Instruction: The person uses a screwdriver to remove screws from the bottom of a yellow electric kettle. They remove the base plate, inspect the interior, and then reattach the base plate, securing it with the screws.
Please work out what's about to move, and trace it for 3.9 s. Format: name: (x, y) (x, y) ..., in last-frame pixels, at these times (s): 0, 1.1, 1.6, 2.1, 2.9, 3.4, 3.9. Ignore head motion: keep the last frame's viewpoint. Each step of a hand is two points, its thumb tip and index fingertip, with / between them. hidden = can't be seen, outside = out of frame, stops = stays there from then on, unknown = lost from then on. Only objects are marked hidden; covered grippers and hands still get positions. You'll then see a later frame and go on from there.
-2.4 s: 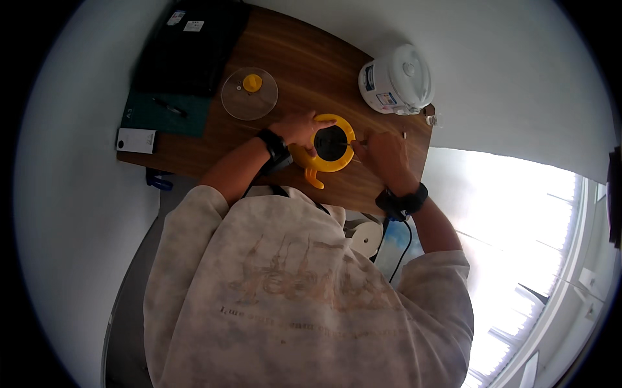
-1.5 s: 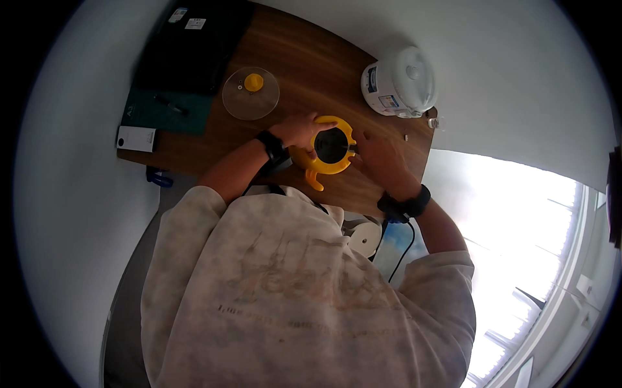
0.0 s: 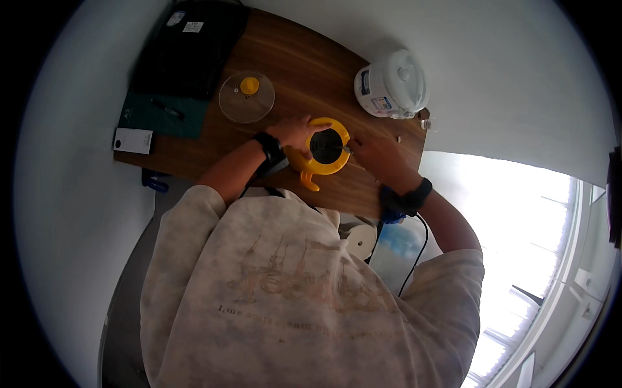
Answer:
yellow electric pot with black interior: (322, 146) (319, 151) (320, 150) (310, 148) (314, 141) (314, 129) (313, 127)
screwdriver: (348, 149) (347, 157) (345, 185) (359, 167) (357, 157) (352, 141) (361, 156)
left hand: (307, 161)/(329, 125) (306, 167)/(329, 130) (302, 165)/(325, 128) (293, 129)/(276, 127) (296, 119)/(295, 121) (291, 126)/(292, 117) (236, 108)/(233, 106)
right hand: (359, 152)/(354, 142) (355, 167)/(356, 165) (347, 190)/(354, 183) (352, 158)/(341, 168) (344, 159)/(339, 143) (340, 143)/(338, 128) (351, 154)/(347, 152)

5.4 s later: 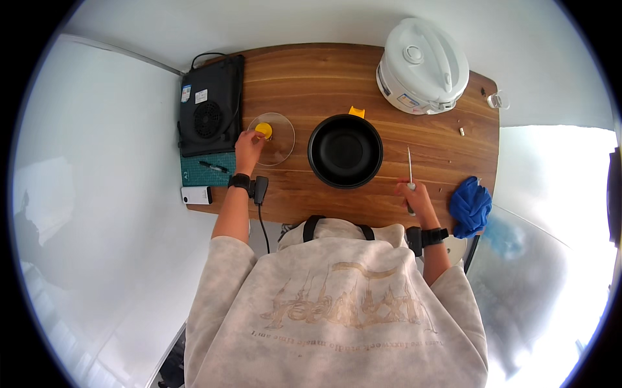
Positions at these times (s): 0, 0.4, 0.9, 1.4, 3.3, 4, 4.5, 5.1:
screwdriver: (411, 183) (414, 186) (411, 182) (415, 185) (408, 183) (408, 182) (401, 169) (372, 180)
yellow lid knob: (263, 131) (263, 133) (301, 176) (307, 177) stops
small screw with white washer: (262, 138) (262, 138) (262, 138) (262, 138) (268, 143) hidden hidden (344, 185)
left hand: (263, 139)/(261, 136) (263, 139)/(263, 136) (298, 180)/(301, 177) (300, 178)/(300, 176) (270, 147)/(266, 141) (272, 148)/(270, 144) (292, 152)/(290, 150) (333, 180)/(332, 174)
right hand: (401, 185)/(398, 184) (402, 188)/(400, 185) (400, 185)/(397, 184) (403, 186)/(401, 186) (397, 186)/(396, 183) (396, 184)/(396, 181) (382, 174)/(381, 166) (344, 183)/(342, 172)

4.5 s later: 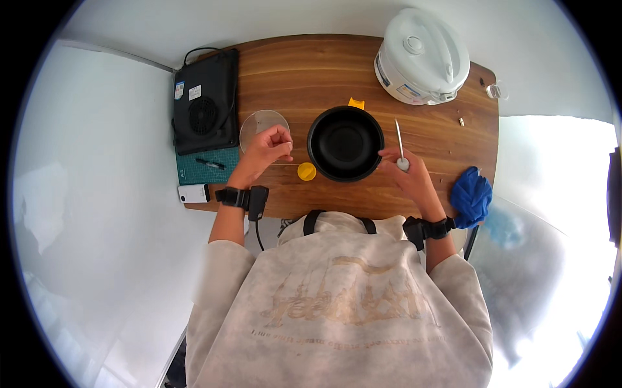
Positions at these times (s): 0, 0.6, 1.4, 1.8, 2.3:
screwdriver: (402, 160) (376, 173) (403, 153) (394, 154) (393, 159)
small screw with white washer: hidden (349, 179) (339, 192) (333, 193) (318, 184)
left hand: (291, 146)/(288, 144) (336, 174)/(335, 168) (327, 187)/(330, 172) (322, 185)/(326, 174) (312, 180)/(317, 171)
right hand: (384, 166)/(382, 157) (348, 176)/(345, 165) (401, 161)/(406, 149) (391, 166)/(397, 157) (388, 163)/(394, 155)

